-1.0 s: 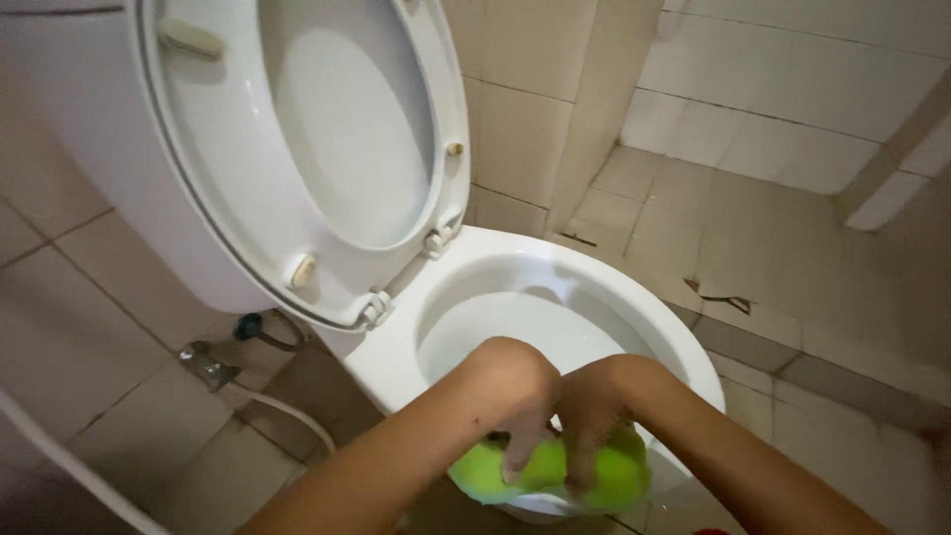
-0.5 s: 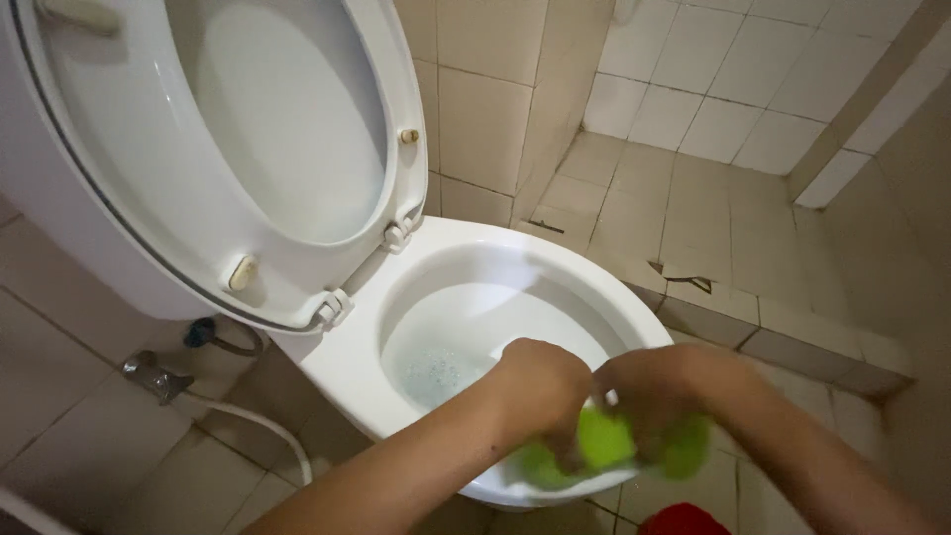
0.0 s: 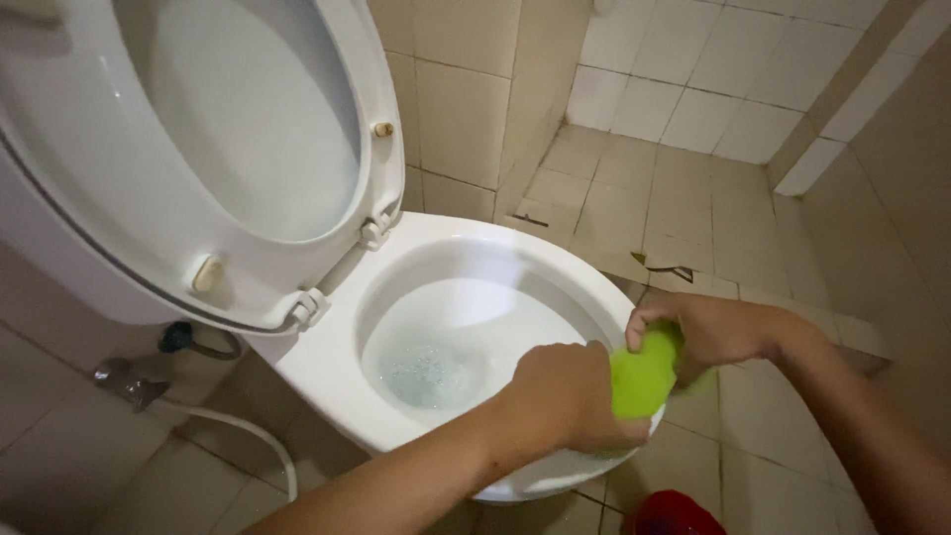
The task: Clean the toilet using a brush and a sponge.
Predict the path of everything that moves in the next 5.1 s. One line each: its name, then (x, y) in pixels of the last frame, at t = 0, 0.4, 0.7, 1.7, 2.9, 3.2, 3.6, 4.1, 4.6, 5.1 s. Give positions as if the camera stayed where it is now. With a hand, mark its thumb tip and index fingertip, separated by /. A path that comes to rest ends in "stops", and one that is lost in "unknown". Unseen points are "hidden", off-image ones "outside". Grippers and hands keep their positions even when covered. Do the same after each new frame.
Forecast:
lime green sponge: (643, 372) (657, 373) (638, 320) (475, 291) (453, 300) (448, 302) (447, 291) (441, 297) (432, 303) (429, 286)
left hand: (631, 438)/(589, 384) (657, 452)/(618, 388) (627, 374)/(600, 346) (481, 297)/(473, 297) (429, 332)/(428, 311) (428, 334)/(431, 314) (423, 319)/(431, 266) (446, 320)/(443, 307) (456, 331)/(424, 325) (423, 312)/(407, 262)
right hand: (672, 399)/(632, 347) (676, 387)/(643, 329) (655, 329)/(621, 284) (457, 355)/(454, 320) (428, 307)/(423, 279) (437, 288)/(431, 276) (457, 309)/(469, 305) (445, 292)/(451, 288) (430, 289)/(432, 280) (435, 307)/(426, 255)

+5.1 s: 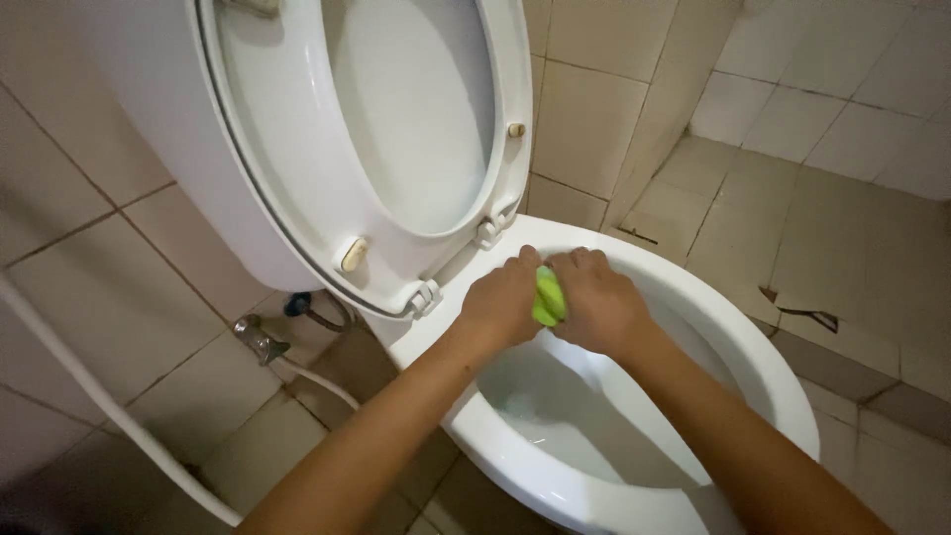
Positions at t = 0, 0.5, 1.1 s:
lime green sponge: (548, 297) (592, 282) (645, 269)
left hand: (537, 322)/(528, 269) (555, 312)/(563, 259) (599, 285)/(610, 251)
right hand: (552, 319)/(552, 265) (609, 317)/(614, 274) (684, 286)/(679, 250)

